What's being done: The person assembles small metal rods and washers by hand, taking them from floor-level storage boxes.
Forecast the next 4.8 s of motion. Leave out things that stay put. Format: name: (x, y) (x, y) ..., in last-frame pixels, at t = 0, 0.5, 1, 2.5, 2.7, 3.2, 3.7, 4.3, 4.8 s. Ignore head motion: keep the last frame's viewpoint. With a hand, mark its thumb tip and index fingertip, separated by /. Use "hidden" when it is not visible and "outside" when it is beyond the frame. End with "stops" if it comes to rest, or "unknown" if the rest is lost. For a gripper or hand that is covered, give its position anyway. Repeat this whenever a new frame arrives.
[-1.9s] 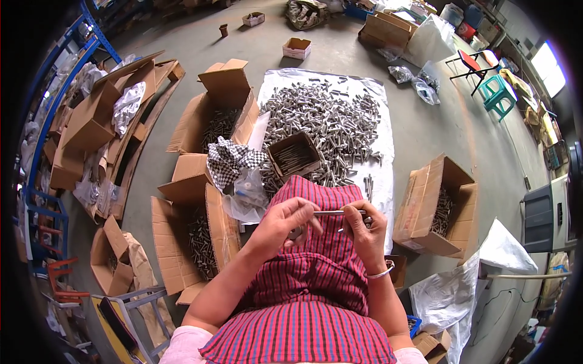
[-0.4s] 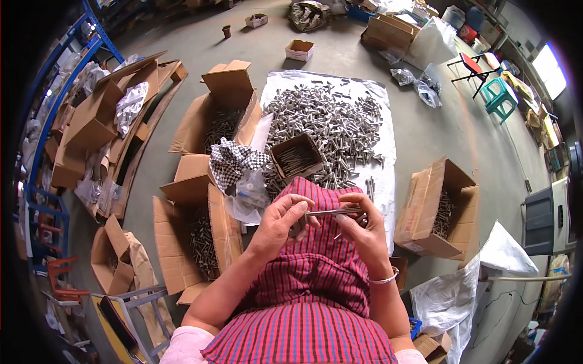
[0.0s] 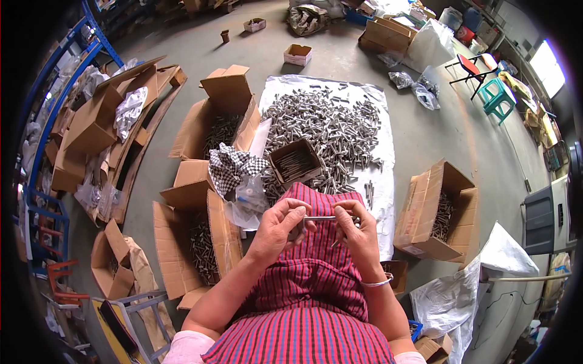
threaded metal rod: (324, 218) (346, 211) (331, 223) (326, 219) (324, 222) stops
round metal washer: (302, 219) (298, 225) (293, 230) stops
round metal washer: (293, 234) (281, 225) (269, 218) (292, 211) (290, 214) (291, 216) (292, 211) (294, 212) (296, 214)
small bunch of metal rods: (348, 229) (360, 230) (348, 241) (363, 236) (362, 239) (355, 238) (358, 247) stops
left hand: (301, 208)/(308, 210) (303, 226)/(293, 220) (270, 216)/(279, 199) (285, 216)/(295, 202) (284, 219)/(294, 204) (288, 222)/(294, 200) (287, 214)/(294, 203) (290, 219)/(297, 203) (293, 223)/(299, 203)
right hand: (337, 213)/(337, 206) (357, 208)/(355, 211) (341, 224)/(340, 221) (332, 226)/(336, 217) (332, 227)/(336, 220) (334, 220)/(333, 237) (335, 229)/(339, 228) (337, 230)/(341, 229) (338, 226)/(338, 236)

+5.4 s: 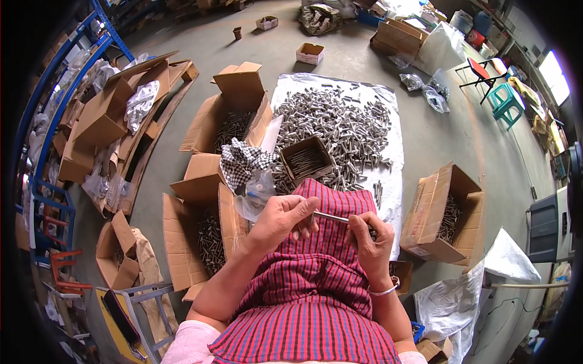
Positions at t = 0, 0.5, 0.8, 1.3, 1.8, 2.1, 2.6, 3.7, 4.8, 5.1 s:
threaded metal rod: (338, 218) (341, 213) (346, 207) (348, 206) (397, 185) (385, 185) (385, 198) stops
threaded metal rod: hidden hidden hidden hidden hidden hidden (392, 192) (322, 208) (326, 215) (327, 217)
round metal washer: (310, 209) (330, 201) (345, 192) (354, 181) (320, 167) (313, 165) (314, 165) (295, 209) (302, 209) (301, 210)
small bunch of metal rods: (372, 234) (388, 221) (396, 214) (399, 205) (400, 200) (400, 202) (400, 205) (366, 225) (359, 231) (358, 233)
left hand: (311, 206)/(317, 208) (332, 209)/(335, 194) (347, 197)/(349, 188) (355, 180)/(355, 175) (322, 168)/(321, 166) (315, 165)/(313, 164) (316, 166)/(315, 164) (285, 196)/(302, 203) (299, 202)/(304, 201) (305, 219)/(305, 202)
right hand: (353, 217)/(351, 228) (366, 205)/(364, 223) (378, 202)/(378, 210) (383, 202)/(384, 196) (400, 183)/(399, 186) (387, 182)/(389, 185) (400, 183)/(398, 184) (341, 210)/(341, 204) (342, 213)/(341, 227) (342, 214)/(339, 226)

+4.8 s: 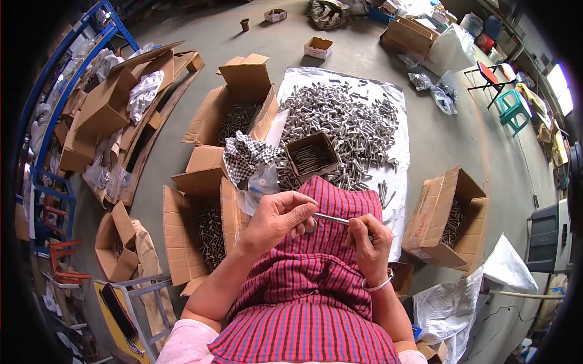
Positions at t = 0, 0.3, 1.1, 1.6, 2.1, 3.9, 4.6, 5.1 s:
threaded metal rod: (337, 220) (337, 221) (336, 233) (338, 221) (350, 220) (350, 223) (338, 229) (341, 223)
round metal washer: (311, 227) (311, 227) (311, 227) (311, 227) (311, 227) (320, 211) (314, 214) (318, 211)
round metal washer: (312, 212) (312, 214) (312, 227) (313, 214) (291, 211) (297, 231) stops
small bunch of metal rods: (371, 238) (369, 240) (364, 245) (373, 245) (381, 246) (382, 248) (370, 250) (374, 244)
left hand: (309, 205)/(314, 203) (315, 223)/(316, 206) (317, 241)/(314, 217) (320, 228)/(322, 203) (299, 207)/(301, 204) (315, 215)/(324, 209) (308, 216)/(317, 212) (315, 213)/(322, 208)
right hand: (354, 219)/(352, 233) (354, 219)/(349, 232) (348, 231)/(347, 237) (354, 220)/(355, 237) (359, 227)/(363, 226) (357, 229)/(364, 226) (349, 234)/(353, 242) (353, 226)/(357, 235)

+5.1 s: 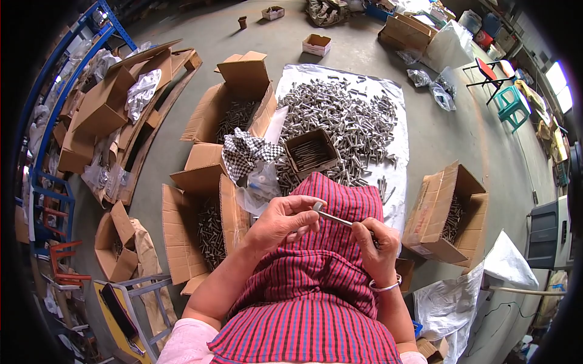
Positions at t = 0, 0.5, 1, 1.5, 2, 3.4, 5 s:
threaded metal rod: (342, 221) (342, 222) (350, 216) (353, 218) (358, 218) (357, 218) (349, 218)
round metal washer: (317, 208) (315, 212) (326, 207) (329, 210) (335, 209) stops
round metal washer: (293, 231) (294, 229) (296, 217) (299, 217) (303, 213) hidden hidden
left hand: (315, 211)/(321, 205) (311, 206)/(321, 200) (315, 203)/(321, 195) (321, 205)/(326, 195) (326, 214)/(334, 201) (336, 219)/(339, 206) (332, 223)/(338, 200)
right hand: (354, 224)/(358, 233) (366, 217)/(353, 243) (375, 213)/(361, 240) (374, 213)/(362, 239) (375, 214)/(366, 239) (372, 216)/(368, 236) (365, 212)/(364, 235)

